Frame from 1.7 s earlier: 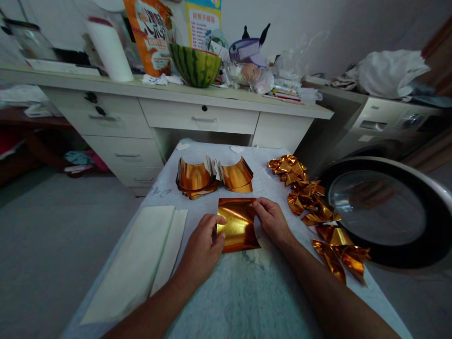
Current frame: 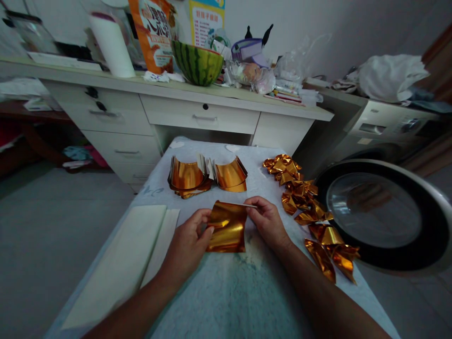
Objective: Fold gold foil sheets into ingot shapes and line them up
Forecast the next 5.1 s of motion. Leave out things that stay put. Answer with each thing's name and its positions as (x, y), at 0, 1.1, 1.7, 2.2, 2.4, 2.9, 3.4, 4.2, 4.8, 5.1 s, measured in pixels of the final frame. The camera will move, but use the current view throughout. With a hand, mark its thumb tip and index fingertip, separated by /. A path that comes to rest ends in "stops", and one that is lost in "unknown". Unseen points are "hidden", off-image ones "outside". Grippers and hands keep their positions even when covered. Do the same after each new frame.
left hand: (212, 227)/(215, 216) (223, 235)/(227, 237) (220, 226)/(213, 204) (220, 225)/(214, 210) (219, 220)/(217, 217) (219, 221)/(218, 221) (217, 218)/(215, 219) (215, 218)/(215, 220) stops
right hand: (246, 208)/(246, 208) (245, 220)/(243, 224) (239, 218)/(244, 198) (243, 215)/(245, 216) (244, 213)/(246, 215) (244, 213)/(246, 217) (242, 213)/(245, 220) stops

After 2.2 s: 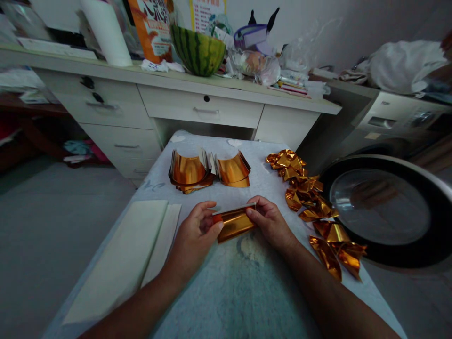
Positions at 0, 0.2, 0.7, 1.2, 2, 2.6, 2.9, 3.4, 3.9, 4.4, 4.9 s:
gold foil sheet: (235, 223) (235, 224) (236, 227) (235, 227) (233, 226) (232, 227) (232, 226) (233, 227) (233, 229) (231, 231) (229, 232)
left hand: (223, 221)/(216, 205) (222, 216)/(219, 213) (222, 217)/(220, 217) (219, 214)/(218, 215) (217, 214)/(217, 215) (215, 213)/(215, 214) (215, 214)/(216, 216) (215, 214)/(215, 218) (216, 217)/(216, 221) (211, 226)/(213, 230) (210, 226)/(210, 230)
right hand: (246, 211)/(248, 212) (247, 209)/(249, 211) (248, 209)/(249, 213) (245, 209)/(249, 216) (244, 211)/(248, 217) (244, 212)/(247, 218) (244, 212)/(247, 218) (245, 211)/(247, 218) (245, 210)/(247, 218) (243, 215)/(243, 219) (242, 216)/(241, 214)

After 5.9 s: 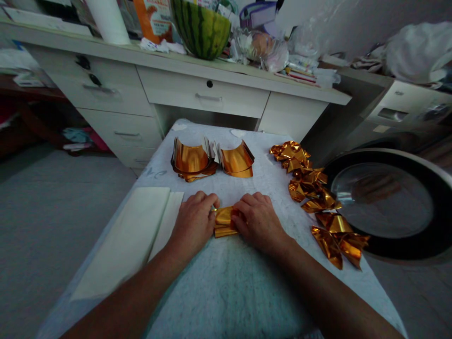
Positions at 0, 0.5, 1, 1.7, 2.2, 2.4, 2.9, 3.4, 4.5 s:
left hand: (211, 213)/(219, 210) (215, 213)/(225, 213) (222, 224)/(224, 214) (224, 231)/(223, 216) (219, 235)/(224, 215) (221, 235)/(224, 215) (215, 221)/(222, 215) (220, 223)/(226, 230) (218, 236)/(220, 227)
right hand: (234, 215)/(235, 215) (235, 216)/(236, 217) (232, 219)/(236, 215) (228, 225)/(235, 215) (233, 225)/(234, 217) (228, 228)/(225, 228) (236, 242)/(229, 242) (238, 263)/(225, 240) (236, 266)/(223, 242)

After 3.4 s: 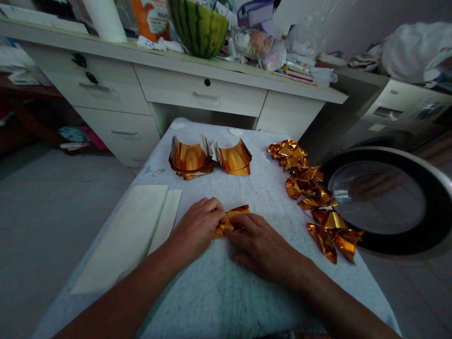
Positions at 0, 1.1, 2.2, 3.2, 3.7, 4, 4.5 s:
left hand: (218, 220)/(224, 226) (216, 232)/(218, 224) (215, 233)/(217, 225) (210, 236)/(218, 225) (209, 235)/(218, 225) (209, 235)/(218, 225) (217, 243)/(218, 225)
right hand: (236, 258)/(223, 236) (233, 261)/(221, 238) (259, 228)/(254, 230) (233, 230)/(236, 219) (251, 226)/(252, 212) (258, 225)/(256, 213) (243, 232)/(241, 229)

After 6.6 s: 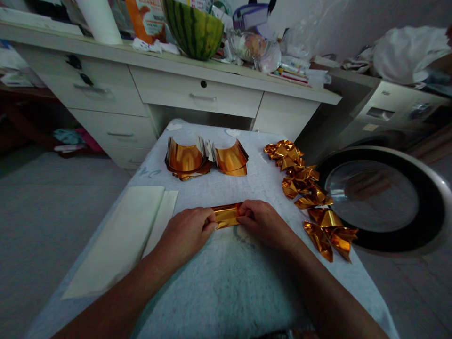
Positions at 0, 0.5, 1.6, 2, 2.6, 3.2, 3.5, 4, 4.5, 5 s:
right hand: (241, 219)/(243, 220) (240, 219)/(241, 219) (241, 217)/(241, 219) (241, 217)/(241, 219) (240, 216)/(242, 219) (240, 215)/(241, 219) (239, 216)/(241, 219) (240, 216)/(241, 219) (240, 218)/(241, 216) (236, 218)/(232, 224)

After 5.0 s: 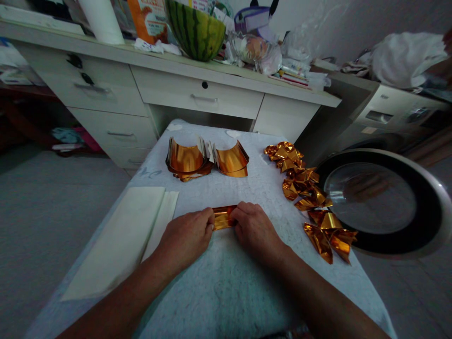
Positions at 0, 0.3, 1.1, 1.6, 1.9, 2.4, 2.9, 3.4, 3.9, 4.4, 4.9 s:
left hand: (209, 224)/(210, 228) (206, 226)/(210, 229) (207, 226)/(211, 228) (208, 227)/(210, 228) (208, 227)/(211, 229) (211, 225)/(211, 228) (213, 226)/(210, 227) (211, 228)/(210, 228) (210, 228)/(210, 230) (210, 227)/(209, 214) (213, 223)/(214, 223)
right hand: (236, 219)/(232, 225) (220, 221)/(230, 220) (222, 224)/(231, 216) (246, 216)/(253, 205) (252, 213)/(255, 208) (228, 223)/(224, 224) (223, 225)/(225, 210) (242, 221)/(245, 198) (252, 220)/(251, 201) (246, 220)/(244, 214) (247, 216)/(247, 216)

